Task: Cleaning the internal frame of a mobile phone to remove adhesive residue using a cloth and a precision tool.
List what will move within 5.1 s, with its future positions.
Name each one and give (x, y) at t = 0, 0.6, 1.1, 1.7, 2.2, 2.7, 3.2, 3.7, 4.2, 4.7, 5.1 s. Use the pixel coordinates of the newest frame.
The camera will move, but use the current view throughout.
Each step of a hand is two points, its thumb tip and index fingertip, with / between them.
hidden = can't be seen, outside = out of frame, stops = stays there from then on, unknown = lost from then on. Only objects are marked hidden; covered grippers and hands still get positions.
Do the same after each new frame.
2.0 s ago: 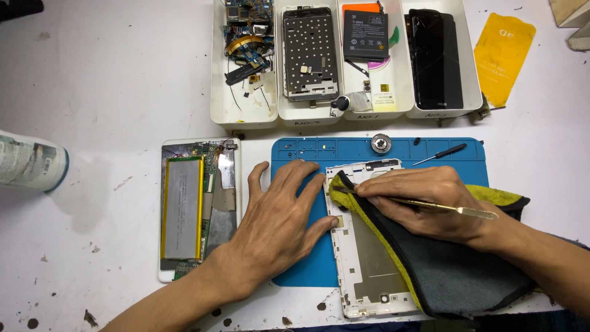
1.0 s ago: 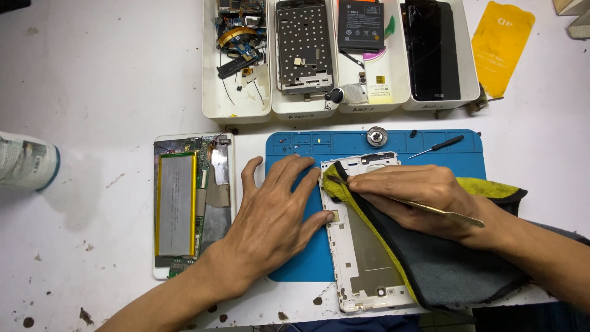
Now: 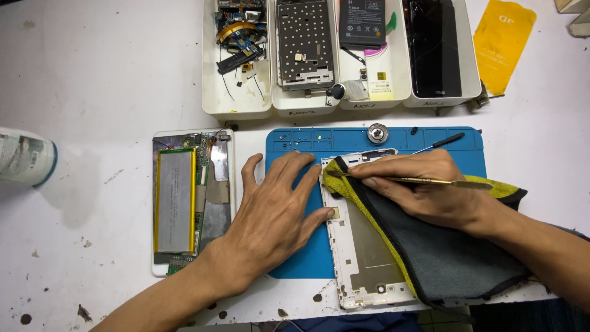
thin metal spatula tool: (409, 180) (413, 187) (415, 177) (433, 164) (430, 182) (413, 194) (406, 210) (411, 185) (412, 181) (421, 172) (416, 185)
right hand: (367, 184)/(354, 174) (367, 189)/(356, 179) (372, 183)/(358, 174) (387, 170)/(375, 166) (378, 185)/(366, 177) (367, 194)/(355, 182) (367, 202)/(351, 189) (367, 188)/(356, 177) (367, 183)/(357, 173) (376, 174)/(365, 165) (368, 183)/(358, 173)

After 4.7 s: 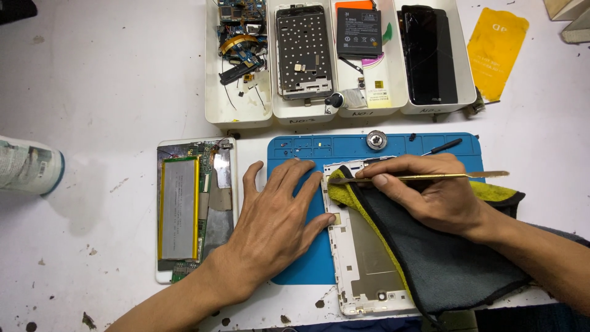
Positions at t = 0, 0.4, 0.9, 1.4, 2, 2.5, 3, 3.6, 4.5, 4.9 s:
thin metal spatula tool: (419, 177) (414, 190) (408, 201) (410, 201) (411, 189) (406, 170) (404, 180) (408, 174) (401, 228) (401, 220)
right hand: (375, 179)/(364, 171) (367, 188)/(357, 179) (363, 201)/(354, 188) (367, 203)/(357, 192) (370, 195)/(357, 184) (369, 177)/(354, 174) (368, 187)/(355, 179) (369, 183)/(355, 177) (362, 215)/(349, 199) (361, 214)/(349, 196)

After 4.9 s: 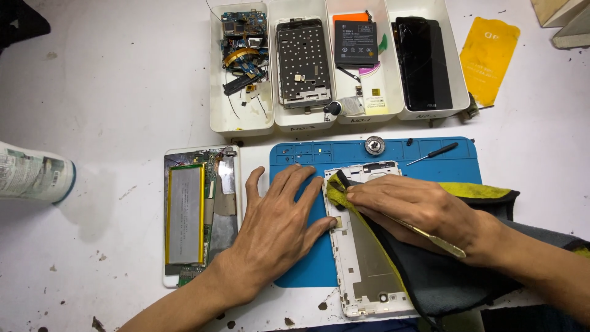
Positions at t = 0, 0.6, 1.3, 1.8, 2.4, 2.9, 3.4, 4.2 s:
thin metal spatula tool: (400, 221) (394, 233) (399, 231) (399, 227) (398, 223) (408, 214) (405, 206) (426, 170)
right hand: (361, 217)/(349, 200) (364, 220)/(349, 206) (366, 222)/(347, 207) (368, 218)/(348, 204) (370, 218)/(351, 204) (368, 215)/(355, 201) (366, 209)/(353, 196) (393, 188)/(382, 192)

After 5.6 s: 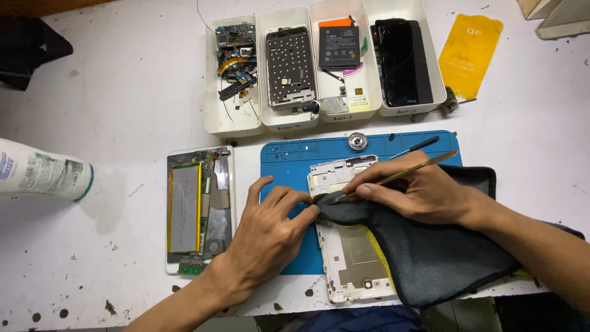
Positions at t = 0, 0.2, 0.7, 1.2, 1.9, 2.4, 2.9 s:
gray and yellow microfiber cloth: (430, 236) (428, 237) (426, 234) (422, 231) stops
thin metal spatula tool: (393, 177) (400, 162) (381, 183) (378, 198) (368, 220) (356, 228) (357, 227)
right hand: (359, 190)/(346, 189) (365, 175)/(351, 172) (351, 190)/(337, 180) (350, 201)/(335, 187) (351, 210)/(334, 198) (347, 218)/(328, 204) (346, 216)/(327, 203)

